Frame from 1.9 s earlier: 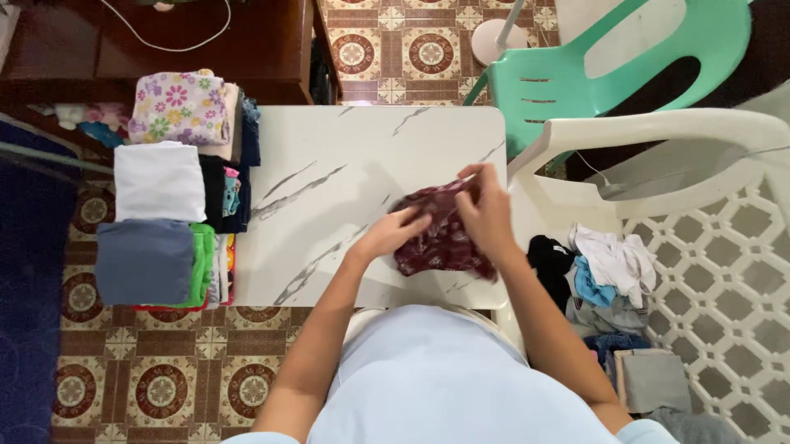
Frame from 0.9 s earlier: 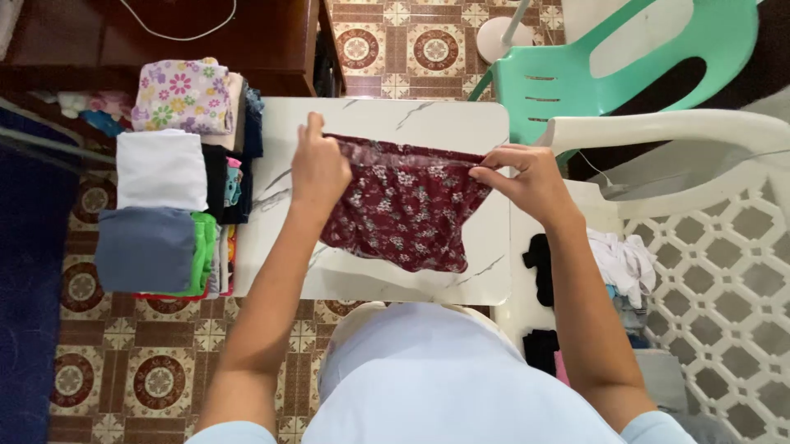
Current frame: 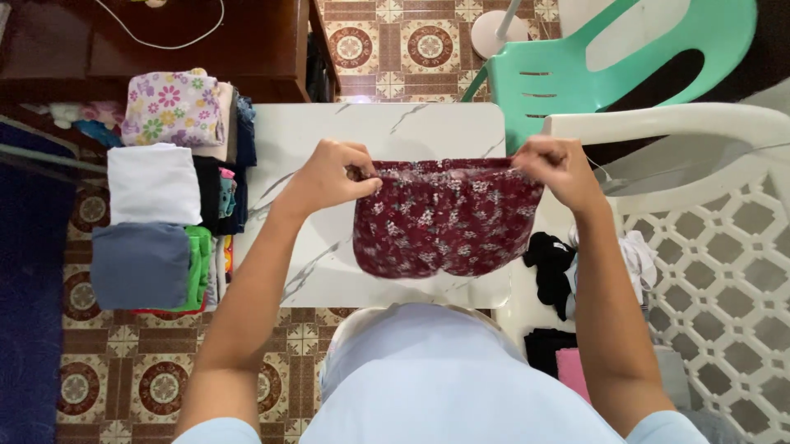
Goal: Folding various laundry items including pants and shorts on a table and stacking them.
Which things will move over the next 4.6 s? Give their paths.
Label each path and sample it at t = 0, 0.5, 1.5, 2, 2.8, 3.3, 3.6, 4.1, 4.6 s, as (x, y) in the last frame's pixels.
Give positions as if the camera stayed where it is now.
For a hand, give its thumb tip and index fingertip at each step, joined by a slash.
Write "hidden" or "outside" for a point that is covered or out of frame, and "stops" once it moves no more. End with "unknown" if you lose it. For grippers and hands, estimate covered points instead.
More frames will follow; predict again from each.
maroon floral shorts: (442, 218) (417, 228) (443, 206) (408, 192) (407, 205) (406, 211) stops
left hand: (375, 184)/(371, 179) (363, 169)/(360, 162) (393, 240)/(395, 241) (364, 255)/(357, 260) (363, 257)/(353, 265) (360, 266)/(351, 273) (359, 271)/(348, 276) (353, 249)/(343, 251) (380, 198)/(371, 197)
right hand: (518, 162)/(520, 168) (504, 196)/(501, 185) (397, 130)/(398, 125) (406, 222)/(402, 218) (462, 248)/(472, 243) (470, 267)/(486, 249) (465, 268)/(479, 276) (464, 234)/(476, 242) (435, 148)/(444, 149)

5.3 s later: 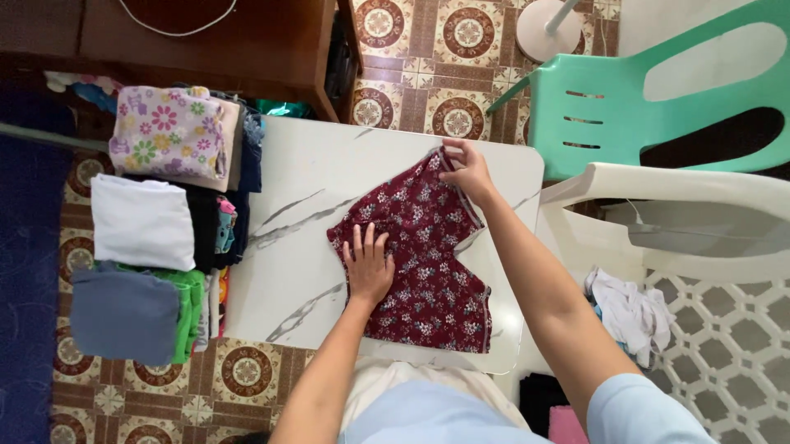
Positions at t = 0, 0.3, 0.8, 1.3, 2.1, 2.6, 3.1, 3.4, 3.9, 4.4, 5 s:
maroon floral shorts: (413, 253) (415, 254) (405, 255) (405, 255) (399, 253) (397, 254) (394, 251) (398, 250) (395, 270) (400, 278) (413, 271)
left hand: (392, 256)/(383, 232) (398, 260)/(394, 231) (389, 237)/(372, 206) (426, 312)/(427, 279) (428, 357)/(440, 317) (434, 360)/(441, 322) (429, 366)/(449, 335) (428, 368)/(450, 338) (422, 350)/(435, 317) (366, 328)/(364, 297) (404, 264)/(400, 246)
right hand: (438, 172)/(442, 143) (449, 164)/(455, 145) (427, 228)/(442, 198) (444, 290)/(453, 260) (475, 299)/(482, 303) (473, 299)/(485, 306) (475, 275)/(479, 267) (487, 268)/(495, 257) (459, 311)/(461, 301) (443, 338)/(452, 325) (446, 216)/(452, 218)

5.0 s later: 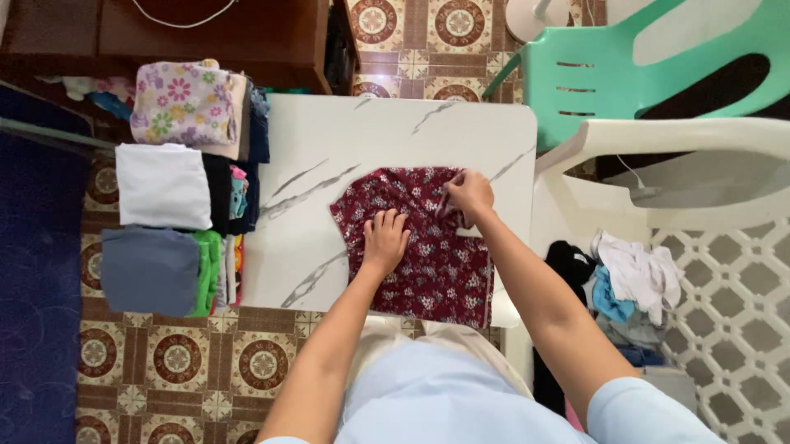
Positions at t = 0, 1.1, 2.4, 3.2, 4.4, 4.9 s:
maroon floral shorts: (416, 241) (416, 233) (407, 223) (418, 275) (412, 263) (399, 256)
left hand: (408, 232)/(403, 215) (396, 214)/(397, 196) (334, 195)/(330, 192) (354, 287)/(346, 280) (353, 239)/(336, 230) (424, 263)/(414, 231)
right hand: (445, 186)/(452, 188) (448, 136)/(453, 122) (454, 131)/(461, 127) (476, 320)/(480, 319) (473, 244)/(486, 244) (458, 241)/(469, 226)

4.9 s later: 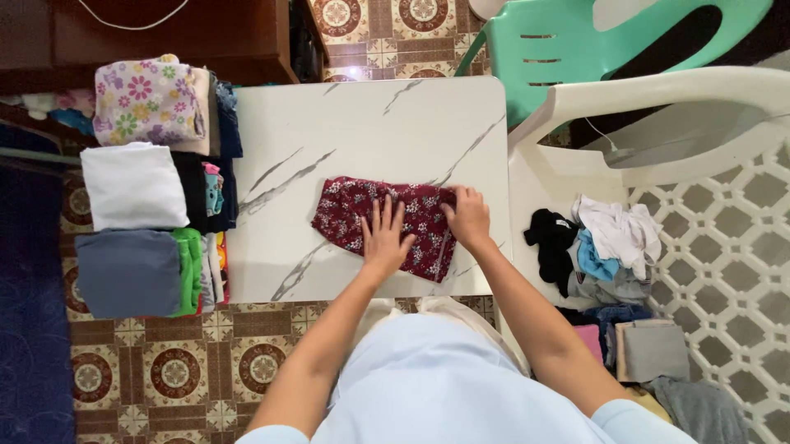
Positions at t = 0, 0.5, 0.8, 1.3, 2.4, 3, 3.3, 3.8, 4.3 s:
maroon floral shorts: (385, 224) (393, 220) (389, 219) (388, 229) (404, 239) (403, 242) (406, 251) (331, 235) (191, 153)
left hand: (411, 231)/(398, 199) (407, 242)/(418, 210) (438, 269)/(433, 233) (411, 271)/(426, 245) (357, 234)/(402, 241) (386, 252)/(377, 255) (391, 245)/(377, 256) (320, 243)/(329, 230) (117, 182)/(146, 157)
right hand: (442, 205)/(452, 189) (451, 247)/(458, 241) (444, 236)/(451, 231) (431, 278)/(425, 261) (419, 210)/(422, 211) (418, 224)/(433, 209) (422, 239)/(438, 239) (357, 225)/(348, 199) (189, 139)/(184, 128)

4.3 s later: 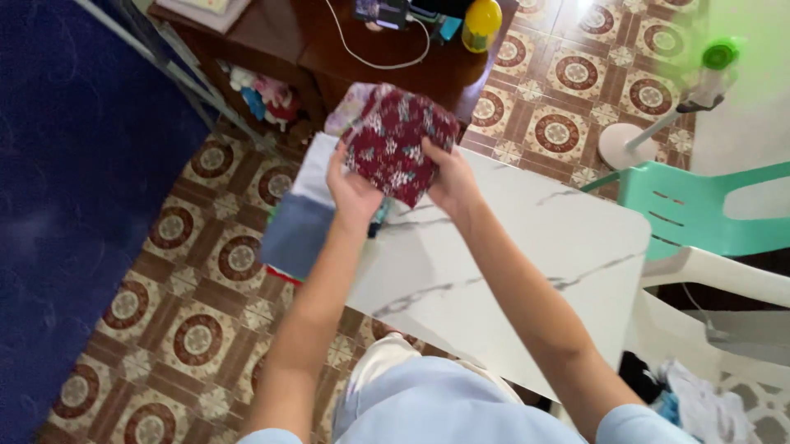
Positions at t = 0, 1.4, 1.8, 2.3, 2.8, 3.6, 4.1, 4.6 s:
maroon floral shorts: (399, 144) (370, 59) stops
light blue garment: (667, 405) (667, 405) (667, 405) (667, 405) (667, 405) (736, 428) (681, 431) (625, 346)
left hand: (347, 141)/(369, 132) (435, 76)/(435, 62) (606, 275)/(610, 268) (625, 373)/(627, 371) (614, 375)/(613, 372) (618, 377)/(616, 373) (625, 382)/(654, 379) (557, 293)/(572, 288)
right hand: (425, 137)/(419, 126) (486, 176)/(481, 174) (623, 339)/(615, 335) (636, 424)/(629, 421) (610, 395)/(609, 391) (716, 438)/(721, 429) outside (688, 398)/(694, 393)

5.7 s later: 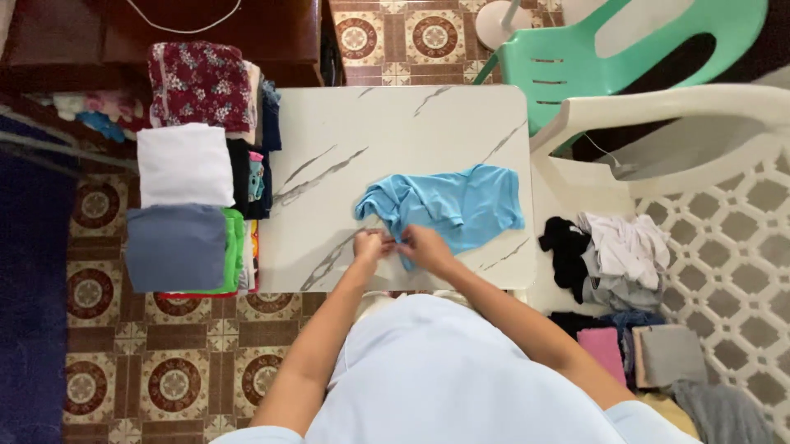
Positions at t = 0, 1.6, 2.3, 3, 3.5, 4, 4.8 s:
light blue garment: (442, 210) (426, 191) (450, 215) (455, 203) (457, 203) (439, 225) (452, 228)
left hand: (377, 236)/(379, 230) (455, 190)/(450, 172) (442, 167)/(442, 170) (425, 210)/(416, 246) (382, 194)/(397, 199) (395, 191)/(409, 200) (473, 217)/(482, 220)
right hand: (398, 247)/(405, 238) (447, 190)/(441, 181) (432, 176)/(438, 159) (463, 203)/(452, 197) (518, 197)/(485, 200) (531, 210)/(515, 216) (442, 203)/(431, 199)

